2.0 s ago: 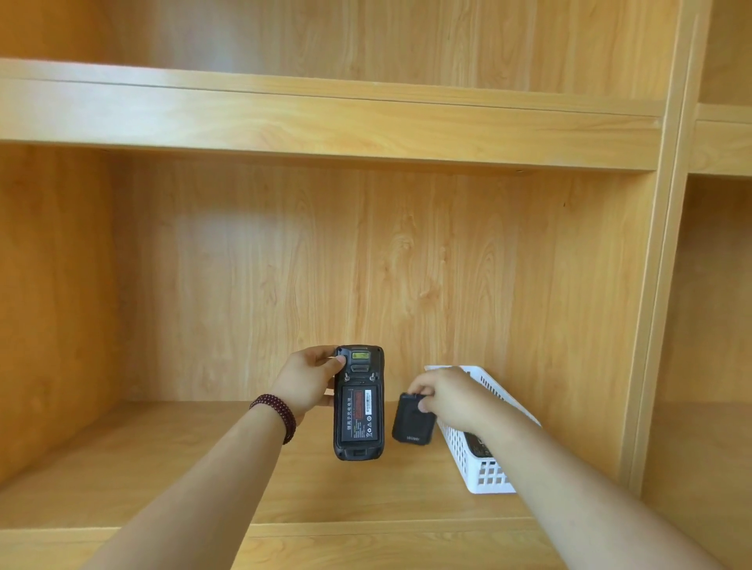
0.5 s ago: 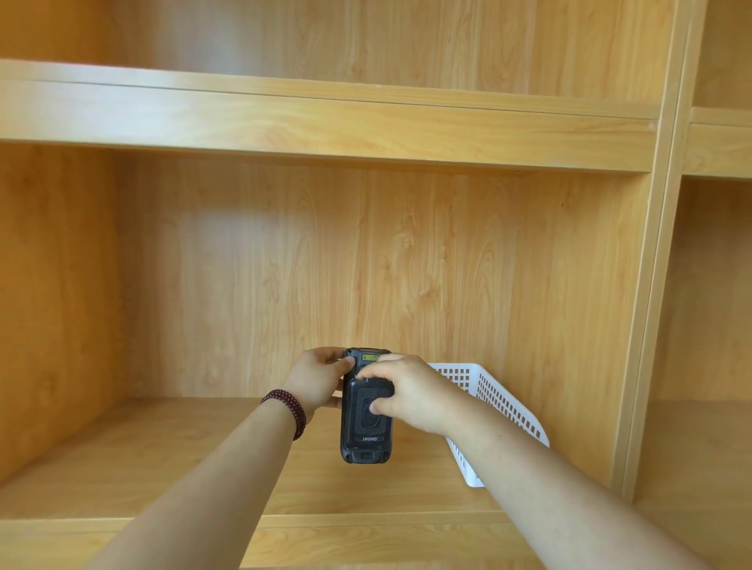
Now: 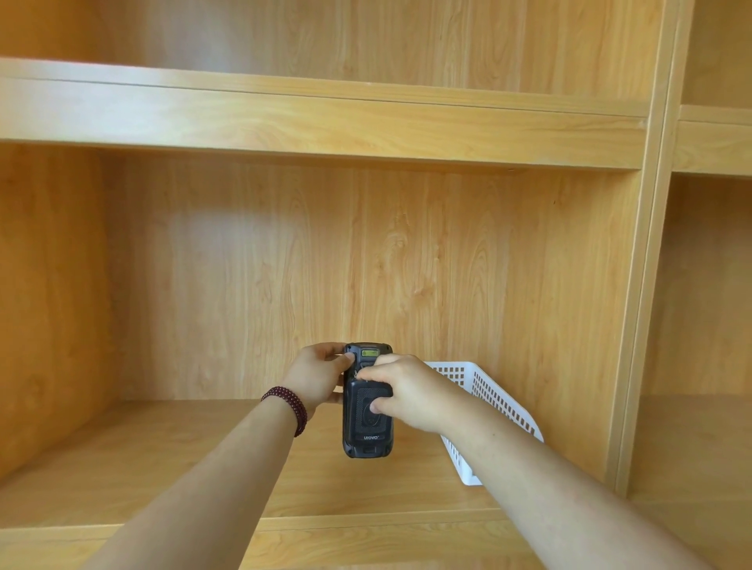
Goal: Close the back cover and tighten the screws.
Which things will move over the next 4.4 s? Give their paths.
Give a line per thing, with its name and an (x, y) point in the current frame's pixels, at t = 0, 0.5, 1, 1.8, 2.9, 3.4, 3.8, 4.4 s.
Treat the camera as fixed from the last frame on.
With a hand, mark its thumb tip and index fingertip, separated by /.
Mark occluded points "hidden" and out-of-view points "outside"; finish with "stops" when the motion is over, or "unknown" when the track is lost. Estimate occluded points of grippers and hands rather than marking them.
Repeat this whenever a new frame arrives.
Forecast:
left hand: (351, 354)/(358, 355) (356, 353)/(363, 352) (354, 351)/(363, 350) (362, 381)/(355, 333) (367, 415)/(363, 351) (365, 380)/(364, 361) (361, 371)/(361, 338) (359, 375)/(357, 332)
right hand: (370, 400)/(354, 369) (373, 398)/(356, 364) (375, 395)/(366, 368) (374, 385)/(377, 379) (377, 399)/(372, 379) (376, 399)/(371, 380) (379, 383)/(372, 374) (379, 376)/(381, 362)

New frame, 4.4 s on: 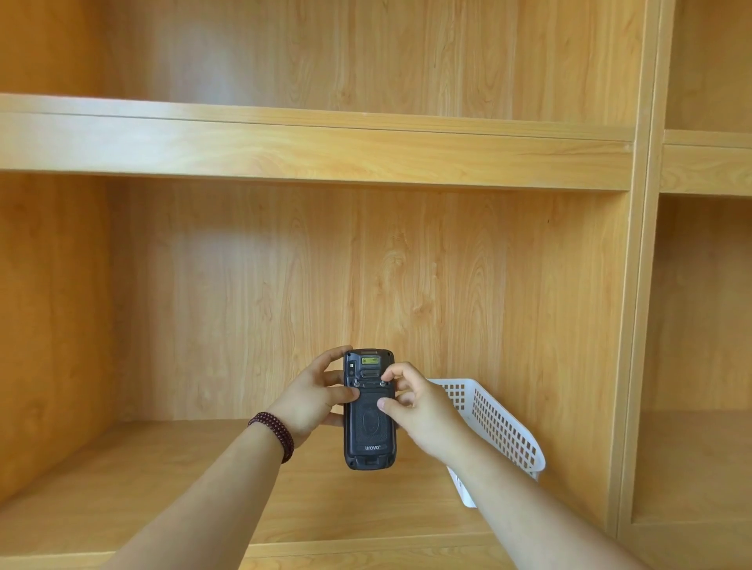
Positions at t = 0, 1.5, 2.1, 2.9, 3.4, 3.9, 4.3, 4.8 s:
left hand: (358, 394)/(356, 351) (360, 394)/(357, 355) (363, 388)/(355, 360) (365, 394)/(362, 383) (363, 392)/(355, 385) (365, 393)/(357, 384) (366, 394)/(353, 392) (369, 392)/(361, 386)
right hand: (378, 396)/(380, 381) (381, 399)/(388, 388) (380, 395)/(381, 367) (381, 399)/(385, 367) (378, 400)/(383, 370) (378, 398)/(386, 370) (381, 397)/(389, 371) (385, 397)/(392, 369)

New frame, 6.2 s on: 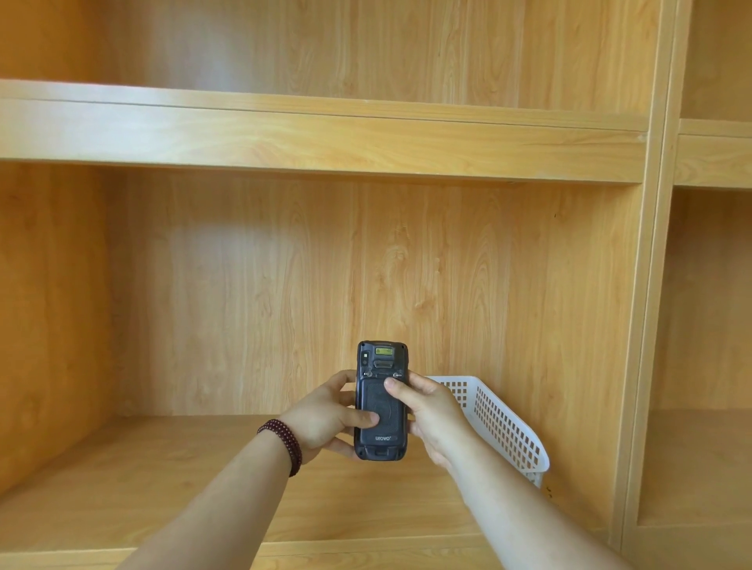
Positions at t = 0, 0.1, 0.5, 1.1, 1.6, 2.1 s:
left hand: (380, 419)/(377, 384) (377, 418)/(373, 384) (372, 414)/(373, 377) (365, 391)/(370, 386) (364, 374)/(362, 387) (368, 417)/(363, 394)
right hand: (385, 383)/(378, 372) (382, 393)/(375, 374) (381, 408)/(379, 367) (383, 393)/(372, 385) (384, 382)/(373, 383) (379, 406)/(374, 398)

